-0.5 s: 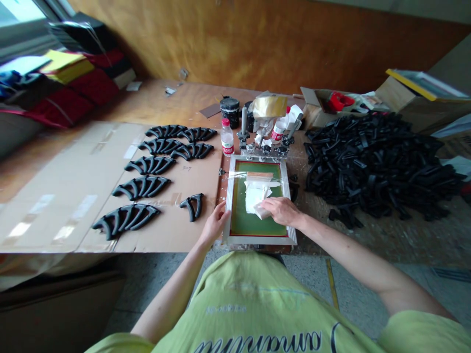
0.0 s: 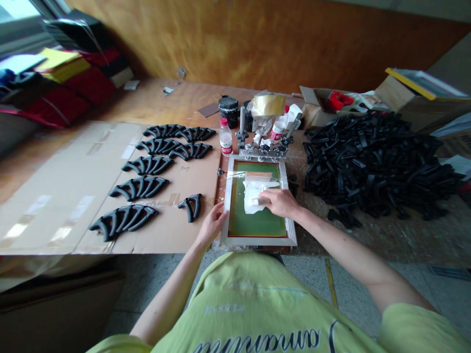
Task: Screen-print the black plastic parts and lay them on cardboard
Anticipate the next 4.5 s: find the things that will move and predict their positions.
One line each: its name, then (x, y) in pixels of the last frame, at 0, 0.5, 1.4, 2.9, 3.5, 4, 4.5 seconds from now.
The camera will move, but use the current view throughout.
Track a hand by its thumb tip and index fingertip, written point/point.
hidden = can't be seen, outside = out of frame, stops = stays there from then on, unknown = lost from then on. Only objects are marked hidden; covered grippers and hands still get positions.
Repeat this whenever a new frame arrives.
yellow-edged screen printing frame: (258, 201) (273, 178) (292, 133) stops
squeegee: (265, 197) (263, 151) hidden hidden hidden hidden hidden
curved black plastic part: hidden (262, 203) (214, 197) (162, 218) (171, 224) (175, 212) (178, 208)
curved black plastic part: hidden hidden (290, 180) (299, 186) (295, 192) (289, 197) (281, 198)
left hand: (229, 211)/(226, 203) (208, 155)/(222, 162) (215, 216)/(217, 222) (162, 217)/(150, 220) (175, 226)/(171, 229) (190, 211)/(179, 217) (193, 208)/(182, 213)
right hand: (262, 202)/(255, 198) (283, 183)/(284, 185) (287, 188)/(285, 190) (295, 192)/(302, 186) (292, 198)/(298, 191) (286, 200)/(292, 193) (281, 202)/(282, 194)

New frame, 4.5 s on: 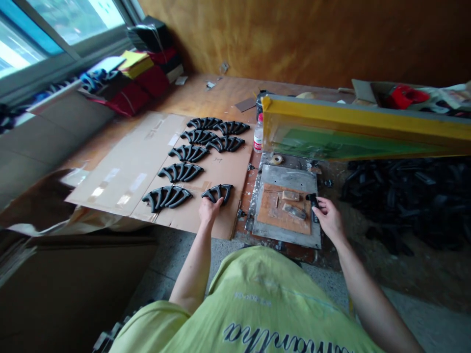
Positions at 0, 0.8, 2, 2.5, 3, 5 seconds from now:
yellow-edged screen printing frame: (346, 134) (346, 134) (286, 203) (288, 203) (336, 131) (294, 204)
squeegee: hidden hidden (298, 206) (294, 179) hidden (296, 172)
curved black plastic part: (313, 203) (284, 203) hidden hidden (292, 202) (212, 198)
left hand: (222, 198)/(212, 200) (245, 142)/(247, 143) (259, 203)/(256, 197) (260, 201)/(255, 193) (257, 126)/(269, 133) (256, 193)/(257, 190)
right hand: (313, 208)/(314, 198) (277, 213)/(275, 195) (299, 209)/(289, 209) (294, 184)/(289, 169) (299, 201)/(306, 202) (333, 188)/(327, 180)

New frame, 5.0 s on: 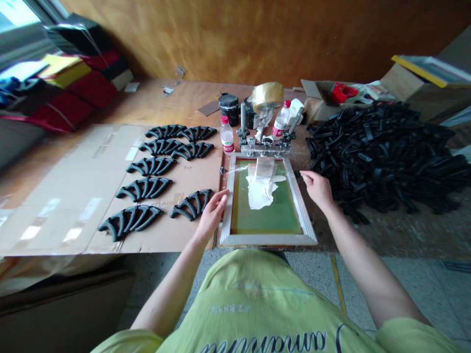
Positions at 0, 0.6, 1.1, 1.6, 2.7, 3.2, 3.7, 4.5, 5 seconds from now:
yellow-edged screen printing frame: (265, 199) (261, 197) (262, 197) (284, 157) (293, 126) (293, 126) (293, 126) (293, 126) (287, 149)
squeegee: (264, 169) (265, 208) (265, 192) (266, 134) stops
curved black plastic part: (208, 197) (208, 197) (208, 197) (208, 197) (208, 197) (208, 197) (207, 196) (207, 164) (207, 165)
curved black plastic part: (200, 201) (200, 201) (200, 201) (200, 201) (200, 201) (200, 201) (199, 198) (200, 164) (200, 166)
curved black plastic part: (191, 205) (191, 205) (191, 205) (191, 205) (191, 205) (192, 203) (190, 200) (192, 161) (193, 168)
curved black plastic part: (181, 211) (181, 211) (181, 211) (181, 211) (181, 211) (183, 208) (181, 205) (183, 165) (185, 170)
curved black plastic part: hidden hidden hidden (265, 200) (173, 221) (173, 218) (173, 216) (175, 171) (176, 174)
curved black plastic part: hidden hidden hidden hidden hidden (277, 196) (260, 199) (258, 197) (266, 199)
left hand: (226, 196)/(229, 193) (233, 204)/(231, 198) (233, 204)/(230, 198) (209, 148)/(226, 151) (183, 215)/(190, 224) (204, 213)/(193, 209) (207, 204)/(197, 206) (207, 169)/(200, 163) (209, 139)/(230, 148)
right hand: (297, 178)/(292, 172) (271, 206)/(265, 209) (264, 199)/(257, 193) (286, 178)/(288, 178) unknown

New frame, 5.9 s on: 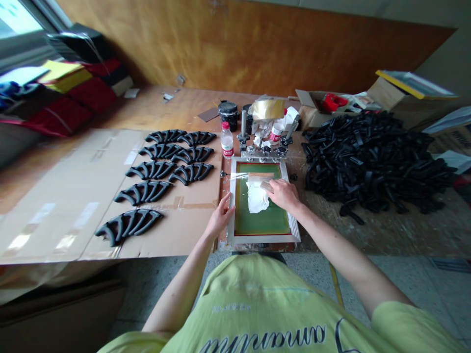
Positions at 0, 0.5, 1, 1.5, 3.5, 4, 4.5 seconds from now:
yellow-edged screen printing frame: (262, 200) (262, 200) (261, 199) (264, 200) (292, 134) stops
squeegee: (268, 186) (260, 185) (268, 201) (258, 179) hidden hidden hidden
curved black plastic part: hidden hidden hidden hidden hidden (335, 191) (273, 199)
right hand: (268, 190)/(269, 189) (260, 189)/(261, 188) (269, 206)/(263, 207) (262, 185)/(258, 173) (338, 190)/(330, 183) (327, 195)/(323, 192) (272, 201)/(273, 201)

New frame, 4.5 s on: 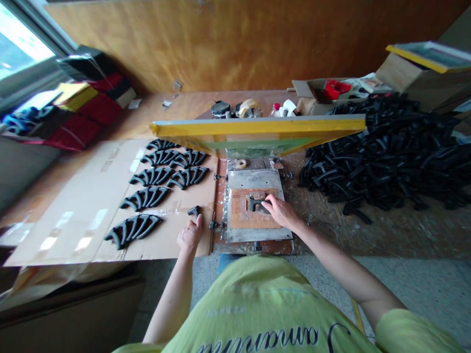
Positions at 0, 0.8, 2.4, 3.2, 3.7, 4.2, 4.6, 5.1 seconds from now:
yellow-edged screen printing frame: (256, 136) (252, 196) (254, 177) (258, 136) stops
curved black plastic part: (257, 203) hidden (255, 207) (203, 209) (208, 210) (198, 208) (174, 225) (182, 221)
curved black plastic part: hidden hidden hidden hidden hidden (274, 189) (252, 203) (249, 203)
right hand: (264, 203)/(265, 203) (281, 195)/(281, 197) (285, 168)/(285, 169) (302, 181)/(296, 182) (323, 172)/(320, 182) (279, 192)/(273, 186) (258, 204)/(251, 201) (249, 211)/(243, 201)

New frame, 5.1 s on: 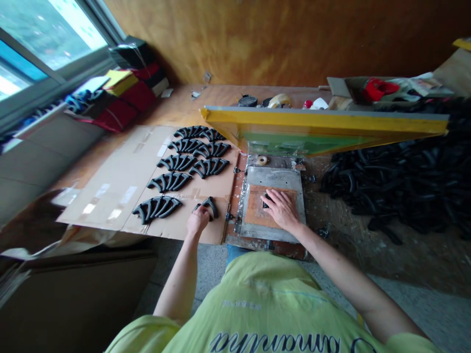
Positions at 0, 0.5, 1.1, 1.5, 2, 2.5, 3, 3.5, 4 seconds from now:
yellow-edged screen printing frame: (305, 131) (305, 131) (279, 202) (273, 202) (273, 203) (278, 204) (298, 134) stops
squeegee: (280, 144) (280, 144) (280, 144) (267, 183) (270, 203) (276, 167) hidden hidden hidden
curved black plastic part: (267, 201) (272, 201) hidden hidden hidden hidden (273, 201) (213, 215) (200, 214)
left hand: (207, 213)/(208, 213) (209, 209)/(207, 209) (233, 191)/(238, 192) (243, 209)/(238, 199) (242, 209)/(239, 200) (233, 193)/(238, 192) (233, 155)/(243, 158) (216, 209)/(222, 215) (207, 212)/(208, 227)
right hand: (266, 209)/(262, 198) (276, 214)/(271, 211) (318, 173)/(317, 166) (271, 192)/(270, 189) (280, 204)/(270, 203) (296, 153)/(301, 139) (278, 200)/(284, 201) (320, 181)/(320, 180) (359, 167)/(361, 163)

